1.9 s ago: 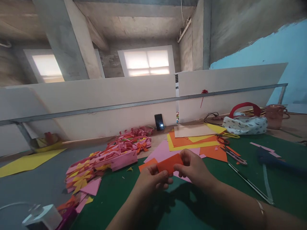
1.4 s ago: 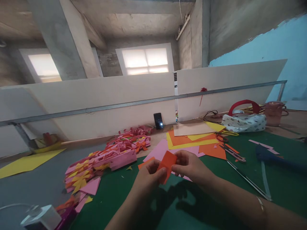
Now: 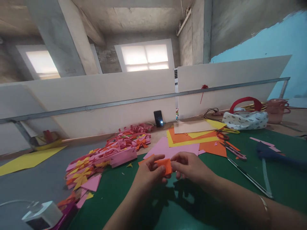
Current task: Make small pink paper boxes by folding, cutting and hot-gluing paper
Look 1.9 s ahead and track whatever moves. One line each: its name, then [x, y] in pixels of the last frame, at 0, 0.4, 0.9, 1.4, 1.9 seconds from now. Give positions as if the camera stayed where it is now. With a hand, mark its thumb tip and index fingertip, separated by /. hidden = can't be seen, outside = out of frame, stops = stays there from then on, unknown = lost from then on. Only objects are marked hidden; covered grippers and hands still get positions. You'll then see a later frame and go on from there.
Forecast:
small orange paper piece: [164, 167] [167, 167] [168, 175] [167, 171] [168, 164]
left hand: [169, 166]/[165, 157] [172, 167]/[171, 168] [169, 165]/[169, 166] [170, 166]/[169, 165] [163, 164]/[166, 158]
right hand: [171, 164]/[170, 164] [174, 173]/[175, 173] [173, 172]/[173, 177] [173, 169]/[174, 173] [173, 163]/[172, 158]

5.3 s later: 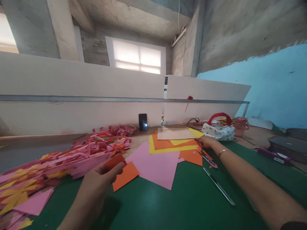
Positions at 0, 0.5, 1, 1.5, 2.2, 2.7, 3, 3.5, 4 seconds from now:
small orange paper piece: [115, 162] [130, 169] [133, 173] [125, 169] stops
red-handled scissors: [200, 141] [207, 135] [146, 170] [149, 173] [147, 176] stops
left hand: [126, 163]/[123, 164] [139, 171]/[138, 168] [141, 178]/[139, 173] [137, 173]/[135, 168] [137, 175]/[135, 170] [138, 175]/[135, 171] [138, 175]/[135, 171] stops
right hand: [199, 144]/[199, 141] [203, 139]/[202, 135] [137, 185]/[141, 165] [143, 192]/[141, 174] [141, 197]/[140, 177] [141, 197]/[141, 181] [140, 198]/[142, 183] [141, 194]/[146, 185] [143, 192]/[147, 184]

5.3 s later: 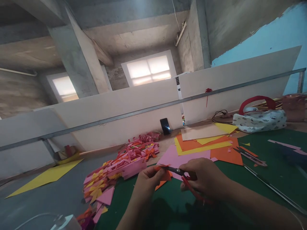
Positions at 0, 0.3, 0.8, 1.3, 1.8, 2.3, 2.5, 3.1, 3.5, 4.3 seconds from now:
small orange paper piece: [164, 171] [164, 172] [164, 173] [164, 175] [164, 176] [167, 176] [171, 178] [173, 184] [170, 176] [175, 180]
red-handled scissors: [181, 174] [182, 174] [182, 175] [181, 177] [181, 179] [184, 168] [181, 171] [182, 169] [185, 165] [182, 174]
left hand: [167, 168]/[168, 170] [168, 169]/[169, 171] [170, 174]/[170, 176] [170, 177]/[172, 180] [172, 181]/[174, 183] [173, 176]/[172, 178] [174, 175]/[175, 177] [173, 170]/[181, 182] [175, 178]/[171, 172] [177, 176]/[175, 176]
right hand: [180, 189]/[185, 182] [180, 188]/[187, 183] [181, 190]/[185, 183] [183, 195]/[188, 186] [181, 197]/[184, 187] [178, 185]/[177, 176] [179, 189]/[174, 173] [179, 186]/[174, 172] [179, 176]/[176, 163] [176, 186]/[173, 177]

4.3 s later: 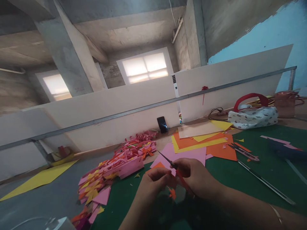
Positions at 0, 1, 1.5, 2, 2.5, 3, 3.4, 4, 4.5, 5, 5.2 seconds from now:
small orange paper piece: [171, 178] [161, 171] stops
left hand: [172, 174]/[171, 174] [167, 171]/[168, 170] [167, 172]/[168, 171] [168, 172]/[169, 171] [169, 172]/[168, 172] [169, 173]/[169, 172] [169, 171]/[168, 171] [167, 172]/[166, 171] [168, 173]/[166, 172] [168, 173]/[164, 172] [167, 175]/[164, 173]
right hand: [172, 184]/[168, 175] [178, 184]/[173, 177] [177, 183]/[173, 176] [178, 182]/[175, 176] stops

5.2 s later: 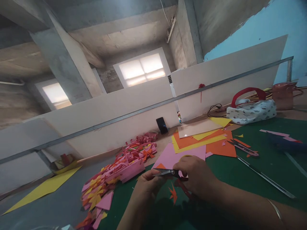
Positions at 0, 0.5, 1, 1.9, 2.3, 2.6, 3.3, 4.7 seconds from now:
small orange paper piece: [161, 174] [161, 175] [162, 176] [164, 173] [166, 174] [167, 173] [167, 174] [171, 172]
red-handled scissors: [176, 174] [176, 174] [176, 175] [179, 167] [178, 166] [176, 169] [178, 168] [182, 163]
left hand: [166, 177]/[163, 175] [169, 178]/[166, 176] [168, 179]/[166, 176] [165, 172]/[164, 170] [166, 173]/[166, 171] [165, 172]/[164, 170] [164, 168]/[169, 169] [170, 175]/[173, 168]
right hand: [178, 181]/[175, 177] [175, 178]/[176, 176] [180, 175]/[177, 176] [171, 181]/[169, 170] [172, 177]/[168, 166] [168, 185]/[166, 171] [169, 180]/[169, 168] [175, 169]/[174, 162]

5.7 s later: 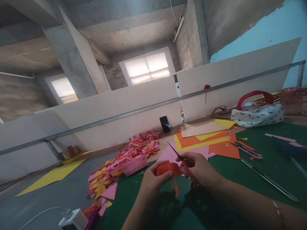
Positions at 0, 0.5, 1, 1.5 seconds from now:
small orange paper piece: [169, 169] [169, 170] [168, 171] [156, 163]
red-handled scissors: [184, 163] [181, 164] [182, 165] [182, 173]
left hand: [174, 171]/[169, 162] [172, 170]/[171, 170] [173, 171]/[170, 169] [161, 162]/[159, 162]
right hand: [179, 171]/[176, 161] [177, 174]/[172, 166] [175, 174]/[173, 164] [177, 180]/[179, 185]

